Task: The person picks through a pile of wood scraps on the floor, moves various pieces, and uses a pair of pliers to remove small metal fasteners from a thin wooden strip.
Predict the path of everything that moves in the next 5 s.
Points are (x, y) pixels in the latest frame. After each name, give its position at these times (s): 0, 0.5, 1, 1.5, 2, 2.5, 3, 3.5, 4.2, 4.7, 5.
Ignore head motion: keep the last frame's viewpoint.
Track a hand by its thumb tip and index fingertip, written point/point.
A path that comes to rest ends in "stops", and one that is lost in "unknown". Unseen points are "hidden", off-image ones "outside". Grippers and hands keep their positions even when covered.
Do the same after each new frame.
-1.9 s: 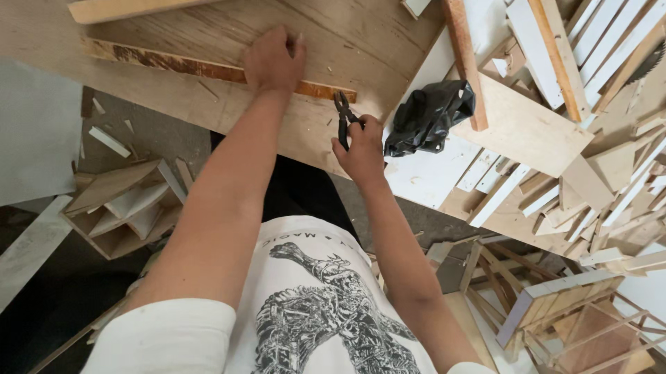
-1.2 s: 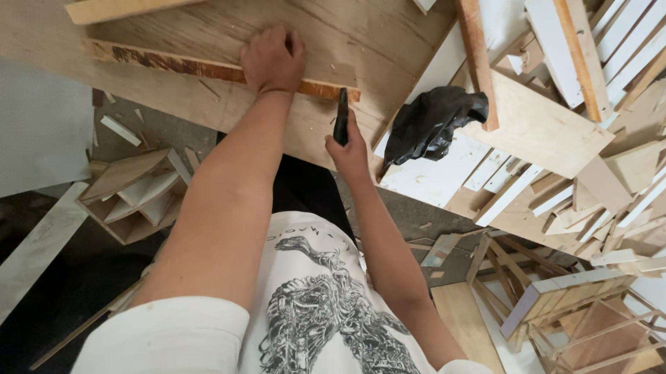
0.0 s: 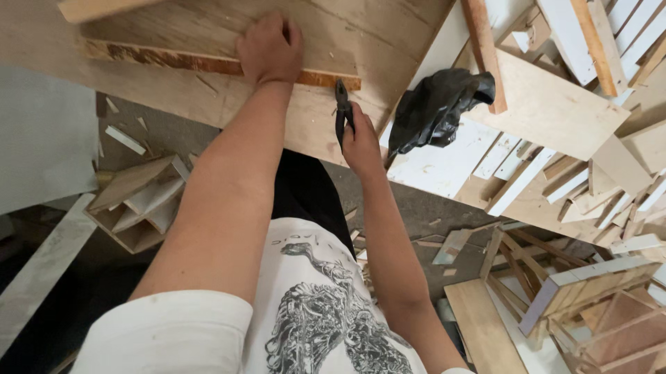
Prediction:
black pliers: (343, 111) (341, 114) (340, 101) (344, 104) (344, 103) (344, 122) (338, 116) (341, 113) (344, 106) (345, 107) (342, 133)
right hand: (350, 129)/(352, 102) (339, 131)/(353, 104) (321, 131)/(354, 93) (339, 127)/(353, 107) (330, 130)/(333, 115) (347, 136)/(348, 113) (321, 133)/(346, 110) (323, 130)/(349, 109) (335, 132)/(348, 116) (332, 130)/(340, 122) (331, 153)/(346, 140)

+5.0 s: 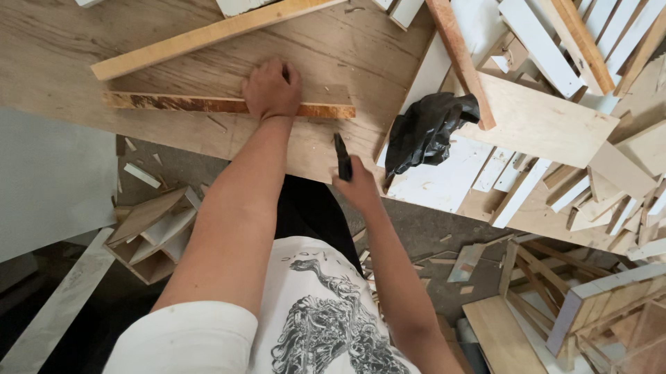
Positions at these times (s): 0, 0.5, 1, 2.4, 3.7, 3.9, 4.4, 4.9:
wooden strip with a mottled brown edge: (230, 105) (245, 105) (233, 122) (130, 156) outside outside (25, 27) (2, 32)
black pliers: (342, 158) (401, 224) (429, 212) (407, 156) (227, 28) (203, 4) (164, 1) (158, 16)
left hand: (290, 67)/(284, 73) (301, 118)/(303, 98) (208, 109)/(246, 71) (159, 194)/(72, 147) (58, 16)/outside (66, 19)/outside (76, 25)/outside (68, 24)/outside
right hand: (334, 177)/(347, 164) (386, 233)/(392, 226) (414, 220)/(418, 208) (387, 173)/(392, 155) (238, 44)/(241, 27) (216, 19)/(220, 2) (181, 23)/(187, 5) (166, 30)/(179, 15)

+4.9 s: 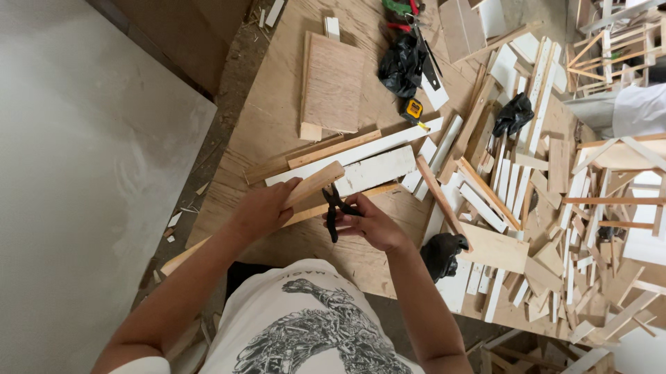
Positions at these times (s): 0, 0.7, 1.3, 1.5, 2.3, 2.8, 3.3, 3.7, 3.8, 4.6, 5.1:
wooden strip with a mottled brown edge: (260, 213) (261, 215) (273, 208) (274, 207) (297, 203) (268, 201) (267, 197) (268, 180) (267, 182) (383, 179) (406, 120)
black pliers: (336, 209) (343, 210) (345, 205) (341, 207) (343, 191) (349, 210) (350, 213) (347, 216) (346, 214) (398, 186) (412, 119)
left hand: (290, 210)/(297, 178) (291, 209)/(297, 178) (301, 201)/(305, 177) (300, 200)/(303, 180) (318, 201)/(315, 185) (303, 200)/(303, 179) (304, 198)/(307, 178) (302, 191)/(306, 174) (303, 191)/(306, 173) (391, 193)/(395, 154) (368, 172)/(361, 137)
right hand: (344, 215)/(342, 208) (351, 212)/(346, 208) (348, 212)/(338, 210) (339, 216)/(334, 213) (333, 204)/(331, 195) (351, 222)/(333, 203) (352, 209)/(341, 216) (351, 216)/(336, 224) (345, 214)/(335, 218) (374, 192)/(395, 172) (398, 131)/(410, 119)

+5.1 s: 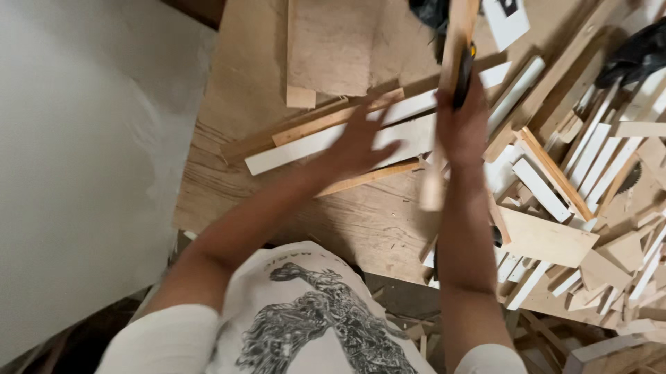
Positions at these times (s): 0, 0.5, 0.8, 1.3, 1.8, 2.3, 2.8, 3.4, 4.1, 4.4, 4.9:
wooden strip with a mottled brown edge: (450, 83) (566, 14) outside outside stops
black pliers: (463, 78) (454, 53) (448, 38) (439, 13) stops
yellowish wooden strip: (359, 181) (359, 181) (359, 181) (359, 181) (341, 149) (290, 197) (298, 199) (307, 196) (311, 192) (316, 186) (314, 179)
left hand: (395, 148)/(390, 102) (328, 143)/(323, 109) (326, 139)/(324, 98) (331, 137)/(331, 101) (293, 170)/(302, 155) (276, 180)/(267, 166) (272, 118)/(273, 94) (291, 220)/(298, 202) (292, 208)/(300, 196) (305, 204)/(308, 189) (329, 203)/(323, 176)

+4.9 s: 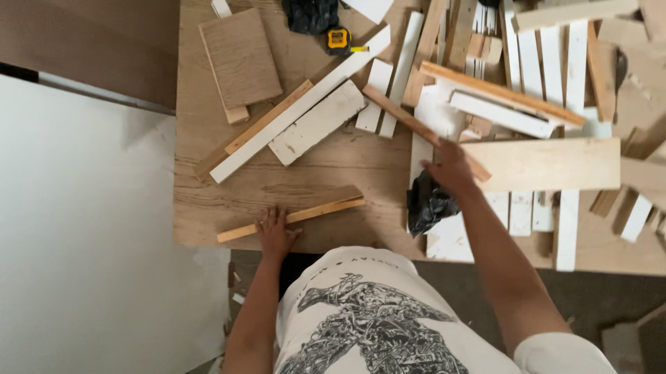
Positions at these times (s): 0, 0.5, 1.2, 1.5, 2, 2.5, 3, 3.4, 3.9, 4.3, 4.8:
yellowish wooden strip: (292, 218) (295, 219) (299, 216) (303, 212) (308, 193) (298, 181) (288, 188) (272, 190) (271, 199) (266, 196) (261, 195)
reddish wooden strip: (427, 133) (433, 133) (459, 144) (436, 183) (403, 201) (398, 200) (370, 192) (344, 198) (328, 189) (304, 182) (302, 168)
left hand: (298, 231)/(284, 210) (291, 226)/(286, 213) (293, 225)/(289, 212) (295, 219)/(292, 208) (299, 202)/(300, 188) (282, 192)/(285, 182) (271, 201)/(272, 191) (257, 225)/(243, 203) (252, 221)/(241, 205) (244, 215)/(238, 203) (237, 211)/(232, 203)
right hand: (424, 165)/(440, 141) (424, 148)/(437, 130) (447, 153)/(454, 140) (436, 195)/(442, 177) (411, 219)/(421, 200) (407, 218)/(420, 200) (385, 211)/(395, 194) (361, 214)/(368, 198) (342, 201)/(346, 200) (327, 199)/(325, 191) (333, 182)/(340, 169)

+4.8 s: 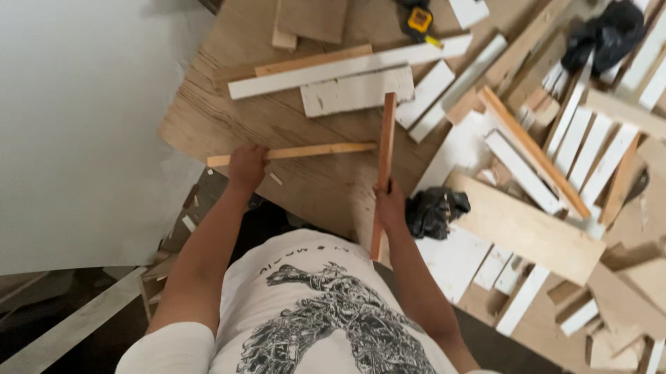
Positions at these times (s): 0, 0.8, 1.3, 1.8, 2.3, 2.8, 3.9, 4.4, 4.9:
wooden strip with a mottled brown edge: outside outside outside outside (424, 12) (402, 180) (373, 75) (305, 97) (421, 101)
black pliers: (404, 29) (404, 29) (404, 29) (404, 29) (404, 29) (404, 29) (404, 29) outside (468, 195)
yellowish wooden strip: (291, 154) (298, 156) (347, 156) (333, 166) (331, 152) (311, 150) stops
reddish wooden strip: (383, 175) (333, 162) (358, 134) (358, 134) (358, 134) (373, 170) (389, 122) stops
left hand: (268, 162)/(266, 152) (274, 158)/(271, 143) (321, 157)/(322, 138) (315, 171)/(309, 160) (304, 159)/(298, 140) (321, 153)/(329, 137) (291, 165)/(287, 153) (269, 172)/(264, 162) (317, 140)/(316, 127)
right hand: (377, 186)/(386, 176) (349, 189)/(351, 172) (434, 120)/(442, 111) (418, 69)/(429, 62) (407, 200)/(408, 186) (382, 262)/(387, 250) (409, 6)/outside (432, 21)/(435, 22) (453, 201)/(452, 201)

